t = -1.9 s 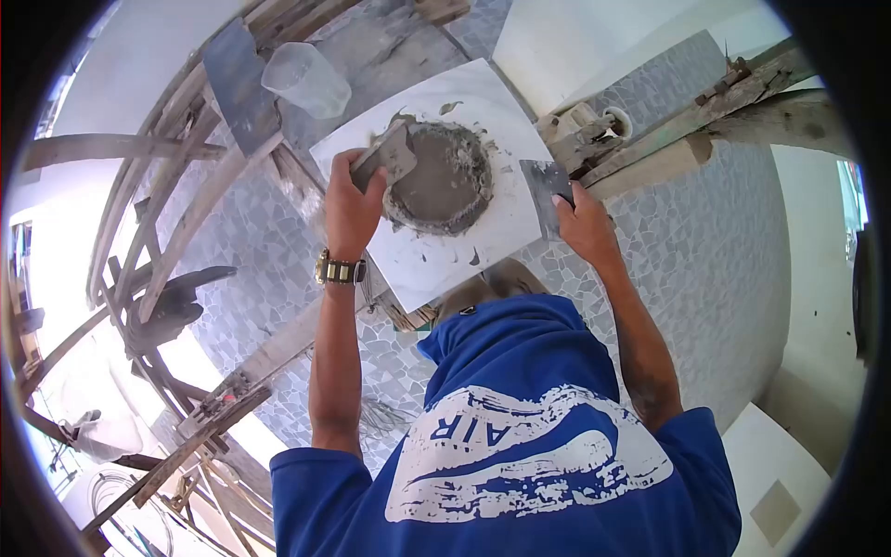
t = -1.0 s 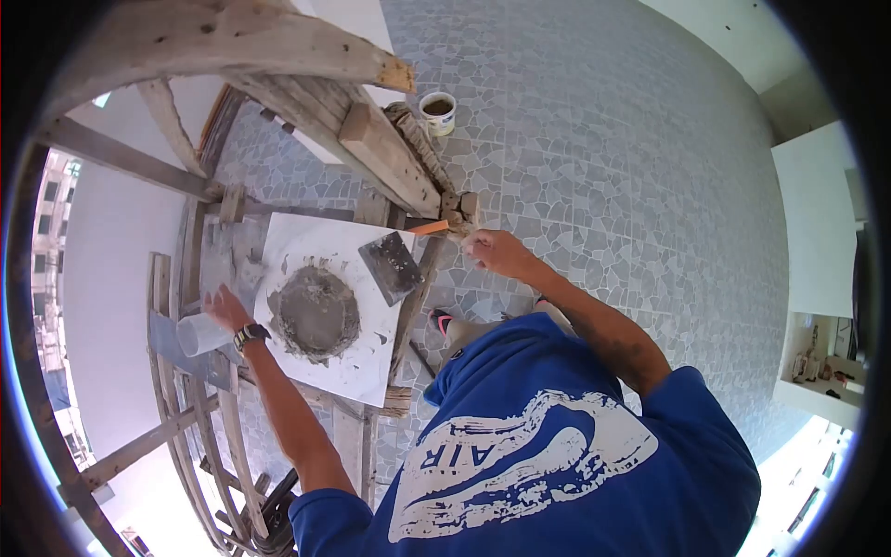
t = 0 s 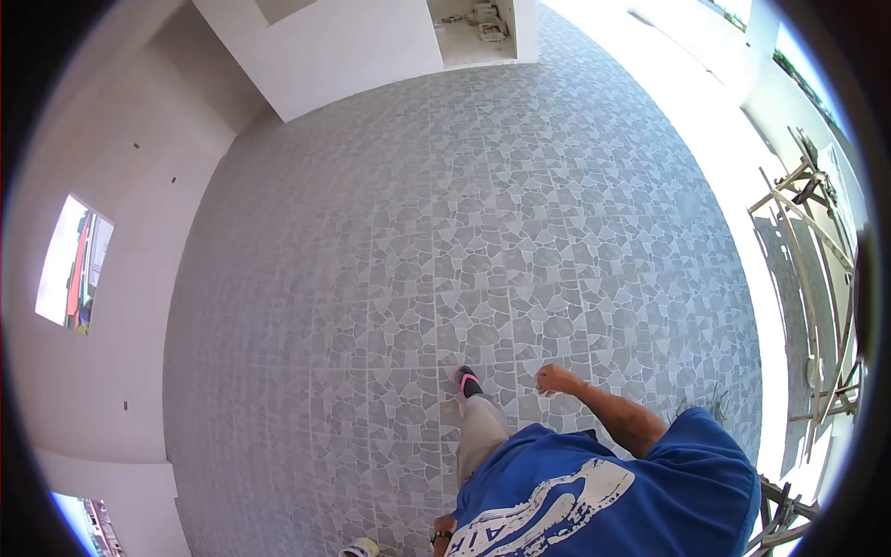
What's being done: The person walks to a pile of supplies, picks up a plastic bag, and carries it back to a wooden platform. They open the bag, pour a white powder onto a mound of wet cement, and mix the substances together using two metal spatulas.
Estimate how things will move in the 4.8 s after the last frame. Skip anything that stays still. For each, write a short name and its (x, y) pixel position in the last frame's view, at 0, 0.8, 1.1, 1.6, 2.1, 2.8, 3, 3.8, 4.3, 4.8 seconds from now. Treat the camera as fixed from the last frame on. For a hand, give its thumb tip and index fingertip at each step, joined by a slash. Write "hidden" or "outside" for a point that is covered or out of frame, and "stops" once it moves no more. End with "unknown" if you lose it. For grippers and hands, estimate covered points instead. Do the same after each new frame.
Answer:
left hand: (452, 499)/(455, 505) (408, 219)/(409, 223) (402, 195)/(402, 200) (416, 80)/(417, 83) (424, 60)/(425, 63) (440, 14)/(440, 16) (444, 10)/(444, 12) (433, 2)/(433, 5) stops
right hand: (537, 385)/(537, 386) (537, 236)/(537, 240) (514, 129)/(514, 134) (504, 99)/(502, 102) (494, 55)/(494, 58) (483, 31)/(485, 31) (481, 21)/(483, 22) outside/(472, 1) (479, 12)/(480, 13) (486, 26)/(486, 27)

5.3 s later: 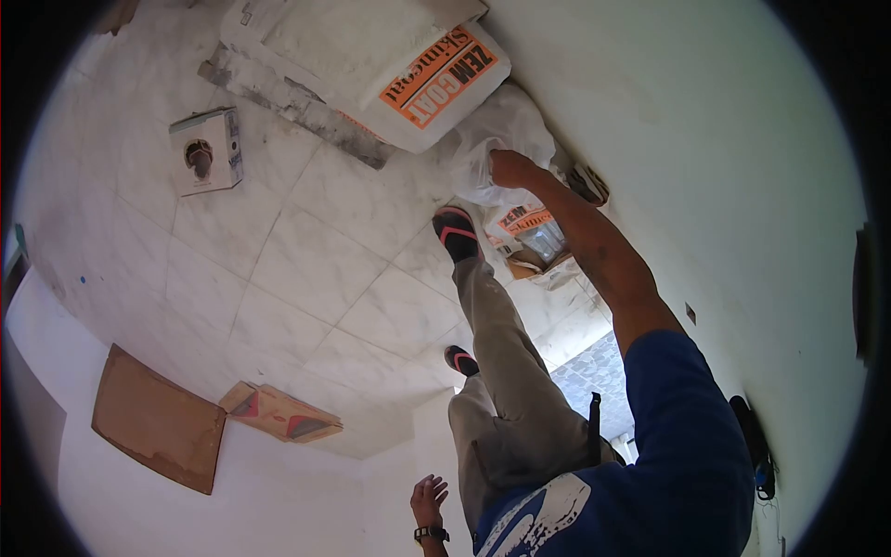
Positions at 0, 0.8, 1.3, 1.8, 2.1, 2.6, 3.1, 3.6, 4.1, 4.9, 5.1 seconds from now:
clear printed plastic bag of white powder: hidden hidden (509, 175) (495, 167) (493, 178) (565, 208) (645, 358) outside (624, 536) (638, 524) (642, 519)
white plastic shopping bag: (498, 143) (507, 147) (511, 157) (506, 147) (508, 150) (503, 136) (503, 136) (503, 136) (503, 136) hidden hidden
left hand: (428, 482)/(431, 476) (420, 472)/(424, 466) (410, 468)/(414, 462) (408, 462)/(411, 456) (425, 467)/(427, 461) (424, 485)/(425, 475) (433, 507)/(430, 493) outside (615, 540)/(610, 542) (637, 526)/(640, 524) (643, 524)/(645, 521)
right hand: (497, 170)/(496, 161) (512, 154)/(508, 157) (536, 216)/(531, 212) (477, 182)/(480, 179) (491, 197)/(489, 191) (564, 230)/(567, 231) (645, 362)/(631, 364) outside (618, 543)/(609, 540) (629, 524)/(628, 523) (629, 518)/(630, 515)

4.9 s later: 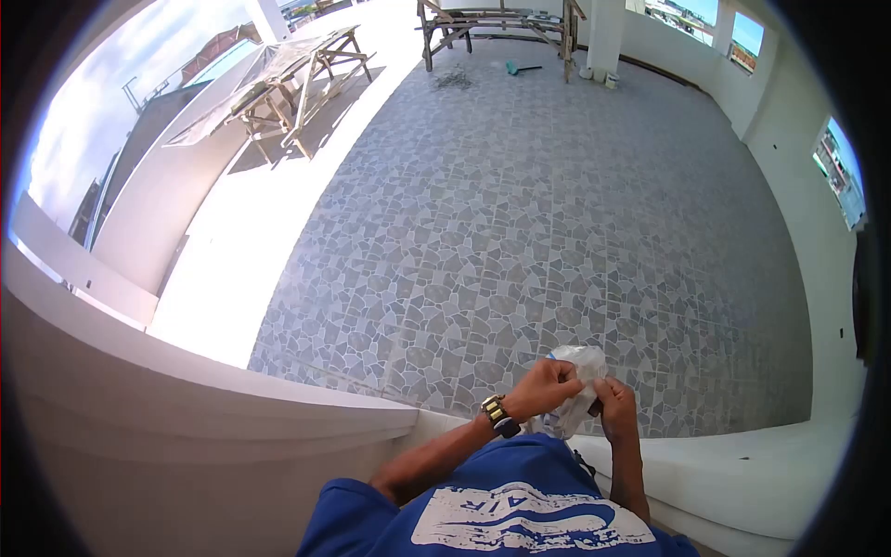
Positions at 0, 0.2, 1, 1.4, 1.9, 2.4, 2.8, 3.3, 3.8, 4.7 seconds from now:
clear printed plastic bag of white powder: (571, 387) (579, 309) (548, 88) (549, 68) (539, 35) (540, 32) (546, 22) (540, 18) (534, 9) (513, 1)
left hand: (581, 381)/(563, 395) (593, 282)/(579, 298) (548, 73)/(545, 76) (535, 42)/(532, 47) (534, 31)/(529, 34) (528, 11)/(525, 14) (540, 15)/(538, 14) (535, 1)/(531, 2) (530, 4)/(530, 4) (509, 2)/(511, 1)
right hand: (596, 381)/(591, 397) (614, 303)/(602, 319) (563, 106)/(541, 100) (558, 69)/(551, 71) (552, 44)/(541, 45) (552, 31)/(544, 35) (555, 28)/(550, 33) (549, 17)/(543, 21) (543, 14)/(537, 16) (516, 3)/(516, 3)

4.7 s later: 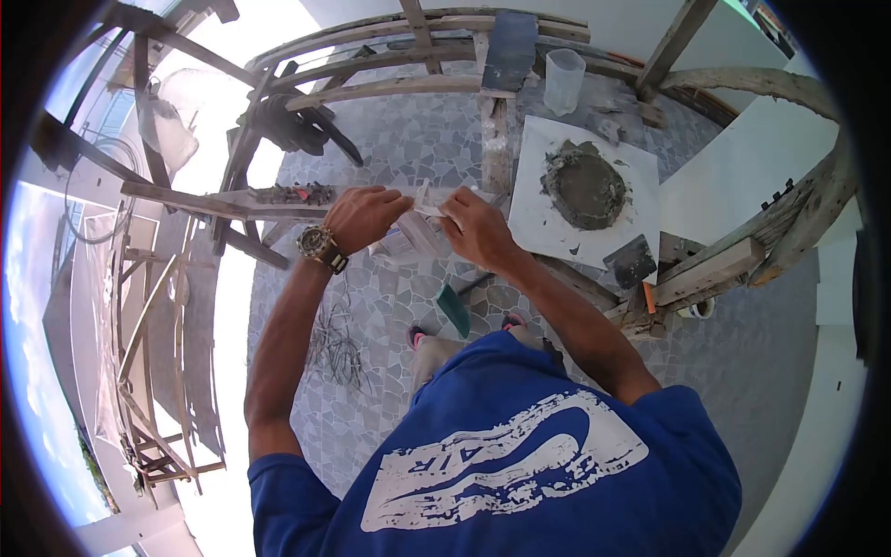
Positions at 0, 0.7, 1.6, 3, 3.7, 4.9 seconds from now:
wide black-handled metal scraper: (629, 260) (629, 260) (629, 260) (629, 260) (600, 237) (462, 183)
clear printed plastic bag of white powder: (415, 230) (410, 181) (415, 177) (445, 187) (445, 185) (438, 191)
left hand: (394, 216)/(406, 203) (388, 177)/(404, 171) (418, 173)/(413, 165) (438, 168)/(432, 170) (434, 170)/(433, 169) (430, 172)/(431, 170)
right hand: (442, 223)/(442, 214) (435, 173)/(433, 167) (427, 168)/(426, 162) (595, 229)/(600, 232) (608, 244)/(600, 246) (472, 183)/(486, 172)

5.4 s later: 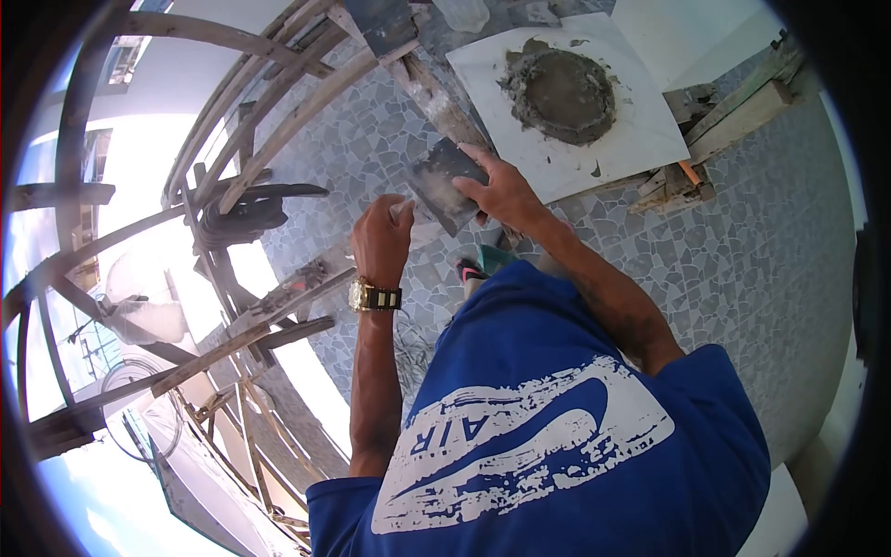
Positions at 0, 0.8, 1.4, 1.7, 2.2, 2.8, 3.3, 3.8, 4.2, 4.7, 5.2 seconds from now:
wide black-handled metal scraper: (447, 185) (453, 189) (440, 179) (438, 178) (436, 178) (430, 180) (416, 177) (431, 197) (466, 180) (482, 165) (452, 176)
clear printed plastic bag of white powder: (422, 219) (428, 214) (426, 201) (425, 197) (420, 190) (416, 190) (427, 214) (420, 191) (428, 212) (430, 205) (428, 220)
right hand: (457, 185)/(462, 154) (465, 190)/(467, 158) (452, 182)/(457, 145) (448, 180)/(451, 142) (443, 178)/(447, 139) (438, 176)/(442, 138) (431, 174)/(435, 135) (434, 185)/(435, 148) (476, 188)/(482, 150) (512, 163)/(493, 161) (466, 194)/(457, 197)

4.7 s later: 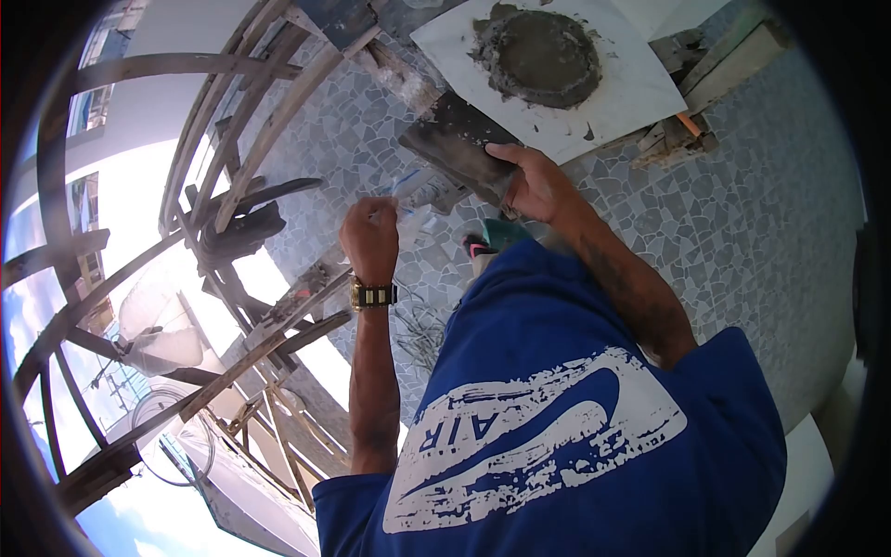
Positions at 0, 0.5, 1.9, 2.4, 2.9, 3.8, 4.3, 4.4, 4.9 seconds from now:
wide black-handled metal scraper: (461, 148) (431, 164) (384, 172) (391, 182) (381, 177) (411, 159) (412, 158) (411, 157) (412, 143)
clear printed plastic bag of white powder: (414, 198) (413, 215) (400, 206) (402, 210) (390, 203) (405, 223) (394, 214) (392, 214) (393, 205)
right hand: (491, 142)/(471, 142) (448, 182)/(440, 185) (403, 197)/(414, 205) (405, 206)/(411, 198) (395, 199)/(408, 204) (410, 205)/(420, 201) (401, 213)/(394, 193) (404, 209)/(395, 189) (392, 199)/(402, 185)

